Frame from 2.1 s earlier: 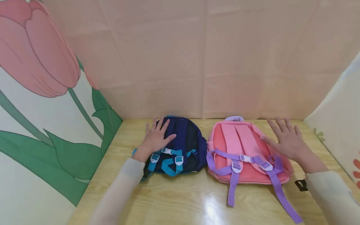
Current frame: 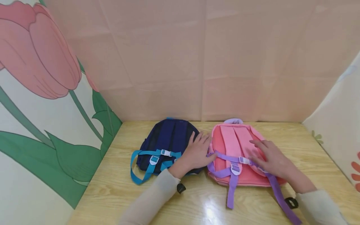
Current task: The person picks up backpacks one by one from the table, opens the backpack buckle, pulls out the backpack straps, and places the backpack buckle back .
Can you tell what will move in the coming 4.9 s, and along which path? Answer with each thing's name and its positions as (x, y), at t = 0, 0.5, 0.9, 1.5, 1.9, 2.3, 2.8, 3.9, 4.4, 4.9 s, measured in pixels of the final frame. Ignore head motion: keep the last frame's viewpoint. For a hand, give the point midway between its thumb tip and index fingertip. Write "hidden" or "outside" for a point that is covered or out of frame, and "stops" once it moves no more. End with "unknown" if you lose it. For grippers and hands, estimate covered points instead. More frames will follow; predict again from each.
left hand: (222, 145) (232, 151) (239, 156) (245, 161) (247, 163) (246, 162) stops
right hand: (256, 149) (254, 155) (253, 158) (253, 161) stops

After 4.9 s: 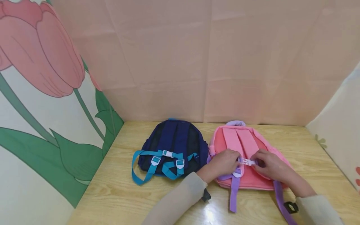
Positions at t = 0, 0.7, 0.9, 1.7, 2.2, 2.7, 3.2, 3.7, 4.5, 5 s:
right hand: (259, 165) (253, 161) (251, 162) stops

